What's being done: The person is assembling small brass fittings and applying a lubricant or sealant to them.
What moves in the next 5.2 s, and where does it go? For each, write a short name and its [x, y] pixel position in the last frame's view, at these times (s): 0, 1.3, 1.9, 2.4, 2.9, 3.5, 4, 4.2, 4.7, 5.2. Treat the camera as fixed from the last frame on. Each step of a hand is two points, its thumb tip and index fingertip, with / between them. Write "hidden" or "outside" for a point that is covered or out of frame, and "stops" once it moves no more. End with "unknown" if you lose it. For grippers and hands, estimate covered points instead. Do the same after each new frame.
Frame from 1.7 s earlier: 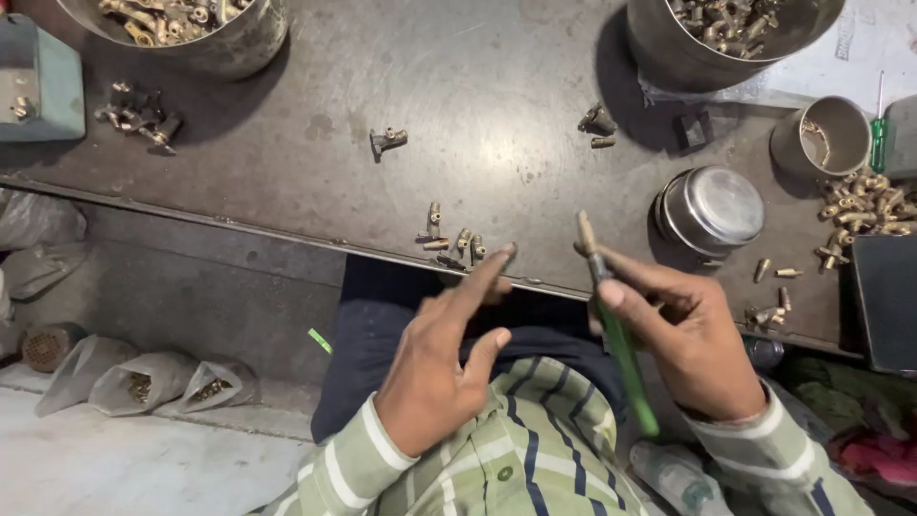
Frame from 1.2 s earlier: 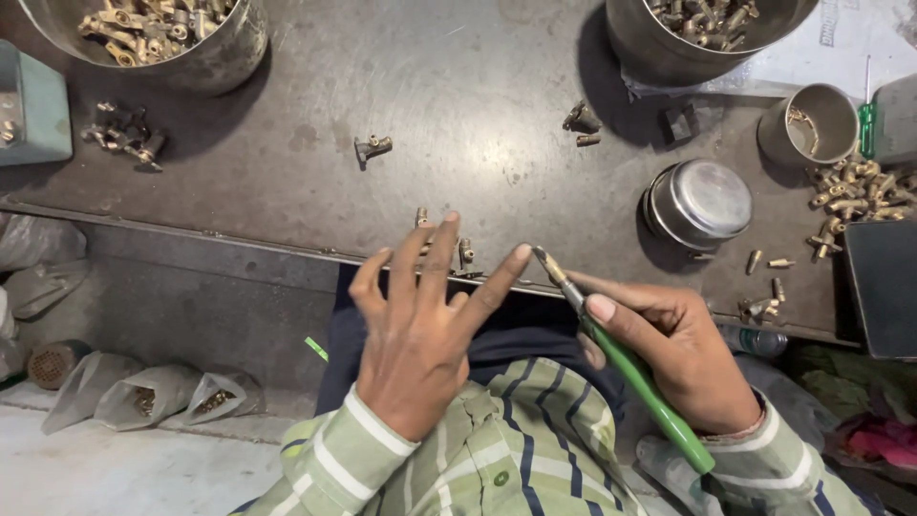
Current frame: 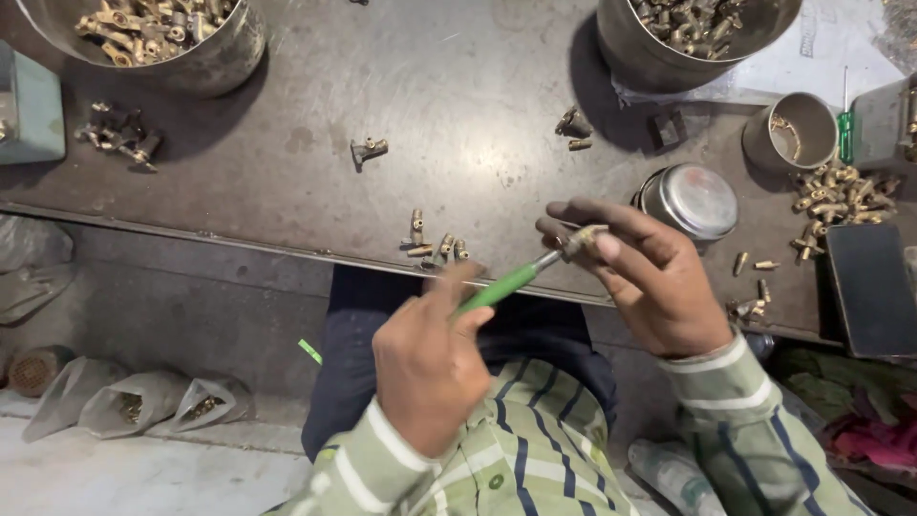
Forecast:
green-handled tool: [502, 288] [506, 292] [496, 295] [493, 312] [489, 312] [492, 289] [460, 301] [447, 302] [431, 305] [349, 316]
brass valve body: [580, 241] [578, 244] [580, 249] [658, 193] [588, 263] [604, 236] [683, 202] hidden hidden hidden
left hand: [477, 306]/[473, 267] [489, 310]/[478, 260] [481, 311]/[473, 277] [486, 315]/[463, 270] [479, 321]/[461, 269] [482, 306]/[460, 252] [454, 313]/[426, 266] [441, 313]/[409, 273] [427, 315]/[393, 276] [341, 327]/[306, 301]
right hand: [598, 231]/[574, 205] [606, 232]/[591, 226] [609, 218]/[560, 202] [709, 186]/[681, 174] [623, 272]/[620, 241] [624, 235]/[613, 213] [714, 206]/[695, 175] [878, 140]/[882, 120] outside [486, 264]/[482, 245]

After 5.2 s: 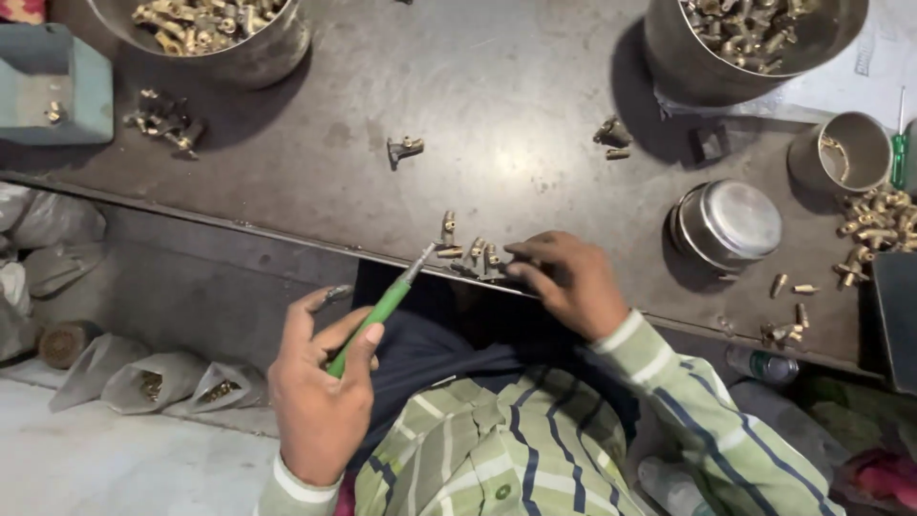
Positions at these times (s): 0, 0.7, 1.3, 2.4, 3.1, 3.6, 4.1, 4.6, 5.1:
green-handled tool: [380, 314] [429, 315] [496, 300] [526, 323] [647, 409] [652, 394] [492, 299] [547, 297] [520, 306]
brass valve body: [493, 259] [511, 260] [554, 263] [612, 300] hidden hidden [591, 273] [626, 252] [588, 270]
tapered brass plug: hidden hidden hidden [577, 252] [563, 299] [571, 279] [559, 230] [607, 268] hidden
left hand: [372, 324]/[338, 296] [422, 324]/[393, 287] [483, 326]/[480, 279] [511, 332]/[491, 283] [482, 319]/[556, 271] [480, 339]/[565, 281] [480, 315]/[461, 278] [489, 337]/[524, 290] [488, 330]/[495, 291]
right hand: [516, 270]/[512, 251] [520, 248]/[518, 232] [567, 264]/[563, 243] [626, 258]/[595, 251] [603, 340]/[575, 310] [616, 313]/[579, 294] [615, 253]/[585, 238] [659, 233]/[630, 215] [614, 264]/[592, 249]

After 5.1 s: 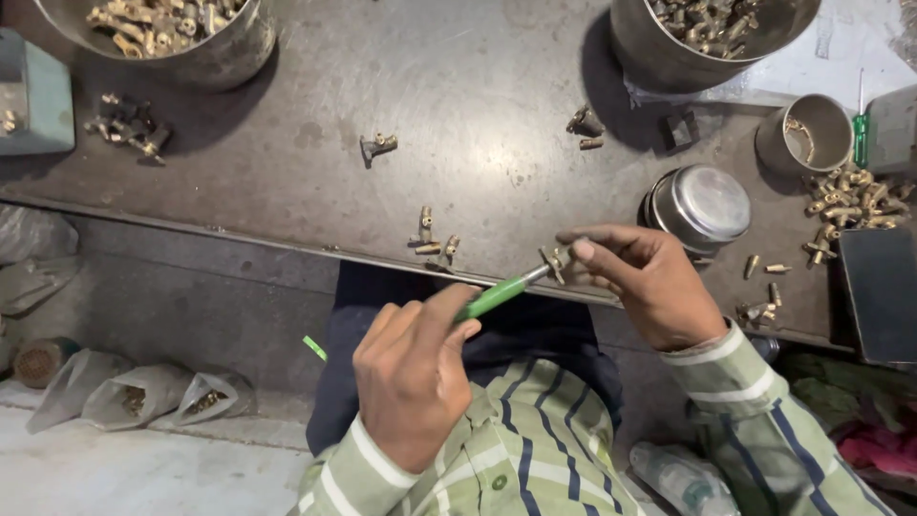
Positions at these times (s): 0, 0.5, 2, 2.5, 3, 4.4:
green-handled tool: [491, 298] [496, 310] [493, 316] [496, 301] [495, 305] [361, 311]
brass valve body: [562, 259] [567, 259] [567, 266] [588, 245] [577, 256] hidden
left hand: [462, 323]/[465, 284] [473, 324]/[457, 283] [477, 325]/[463, 287] [479, 325]/[468, 291] [479, 324]/[467, 294] [353, 327]/[322, 296]
right hand: [586, 252]/[565, 238] [586, 253]/[574, 243] [583, 264]/[568, 254] [615, 244]/[600, 221] [620, 237]/[575, 219] [459, 207]/[455, 195]

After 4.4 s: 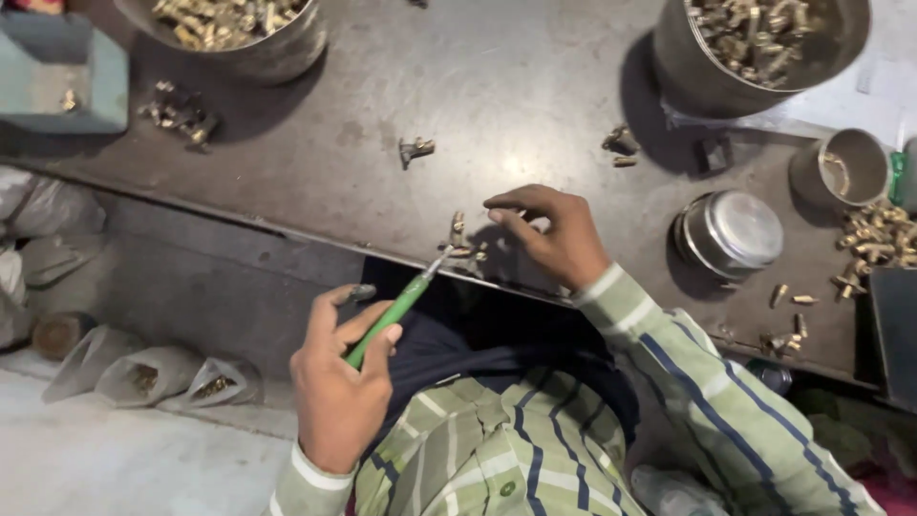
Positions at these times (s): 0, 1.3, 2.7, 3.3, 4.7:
green-handled tool: [397, 310] [381, 301] [486, 320] [500, 307] [574, 335]
brass valve body: [457, 229] hidden [593, 252] [570, 271] hidden
tapered brass plug: [458, 252] hidden [546, 271] [546, 276] [604, 228]
left hand: [389, 325]/[361, 292] [374, 311]/[340, 282] [478, 325]/[456, 290] [464, 343]/[482, 295] [552, 335]/[517, 266]
right hand: [496, 215]/[491, 203] [484, 218]/[473, 210] [616, 259]/[588, 235] [570, 285]/[550, 256] [593, 292]/[565, 273]

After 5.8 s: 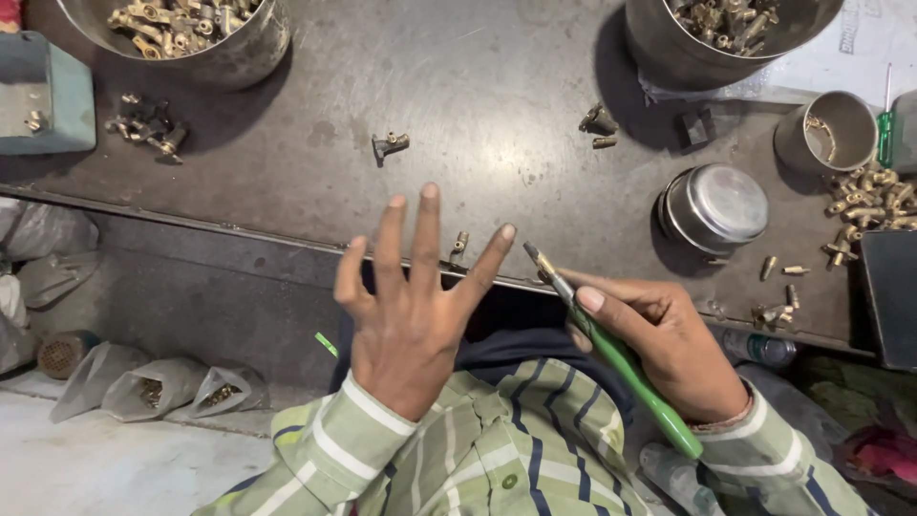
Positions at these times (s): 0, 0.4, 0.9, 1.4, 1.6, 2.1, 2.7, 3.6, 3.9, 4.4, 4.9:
green-handled tool: [626, 367] [494, 278] [516, 288] [491, 307] [479, 306] [483, 300] [501, 302] [522, 301] [505, 289] [498, 309] [493, 303]
brass valve body: hidden hidden [581, 244] [565, 259] [570, 249] [565, 251] [569, 241] [593, 240] [580, 242] [661, 192] [578, 254]
tapered brass plug: [539, 259] [535, 179] hidden hidden hidden hidden hidden hidden hidden [596, 243] hidden
left hand: [433, 269]/[509, 227] [496, 309]/[468, 258] [491, 317]/[514, 282] [457, 320]/[449, 275] [453, 323]/[448, 281] [455, 317]/[454, 279] [475, 317]/[467, 283] [505, 310]/[493, 269] [474, 309]/[481, 282] [490, 315]/[465, 283] [477, 318]/[464, 282]
right hand: [587, 298]/[554, 275] [539, 246]/[524, 237] [616, 216]/[590, 212] [585, 252]/[571, 239] [605, 245]/[586, 210] [595, 248]/[564, 237] [588, 238]/[573, 235] [636, 206]/[618, 208] [619, 216]/[577, 213] [708, 185]/[684, 192] [597, 254]/[582, 236]

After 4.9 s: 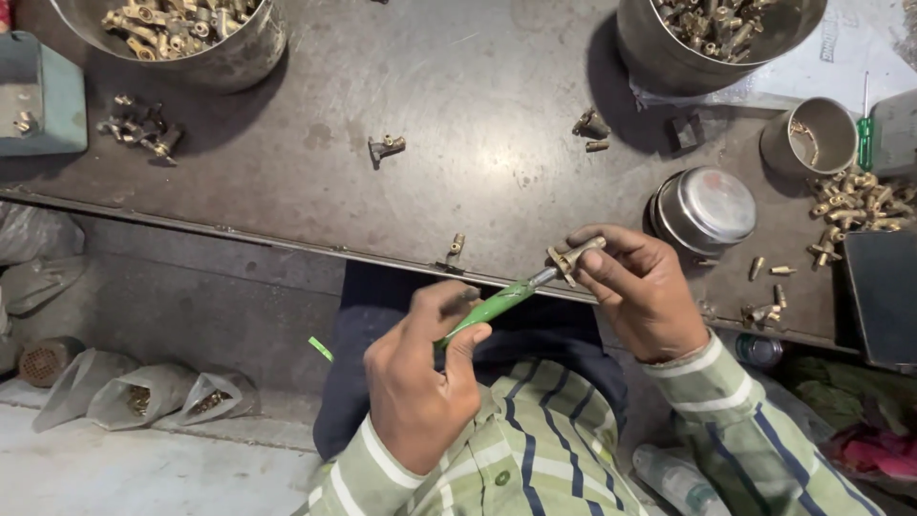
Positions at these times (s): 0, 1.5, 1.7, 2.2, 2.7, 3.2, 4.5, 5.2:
green-handled tool: [491, 308] [415, 301] [469, 292] [433, 339] [479, 307] [618, 330] [537, 282] [503, 301]
brass valve body: [454, 251] [487, 237] [525, 242] [484, 279] [568, 220] hidden hidden [597, 246]
tapered brass plug: hidden hidden hidden hidden [520, 246] [549, 227] [550, 182] hidden
left hand: [475, 323]/[463, 287] [405, 316]/[379, 278] [454, 318]/[452, 272] [420, 352]/[401, 314] [459, 318]/[451, 280] [516, 340]/[477, 241] [541, 325]/[491, 250] [480, 310]/[474, 268]
right hand: [592, 259]/[577, 241] [513, 243]/[504, 225] [549, 248]/[540, 230] [524, 284]/[518, 231] [577, 214]/[564, 195] [593, 266]/[574, 245] [566, 239]/[543, 240] [605, 231]/[589, 199]

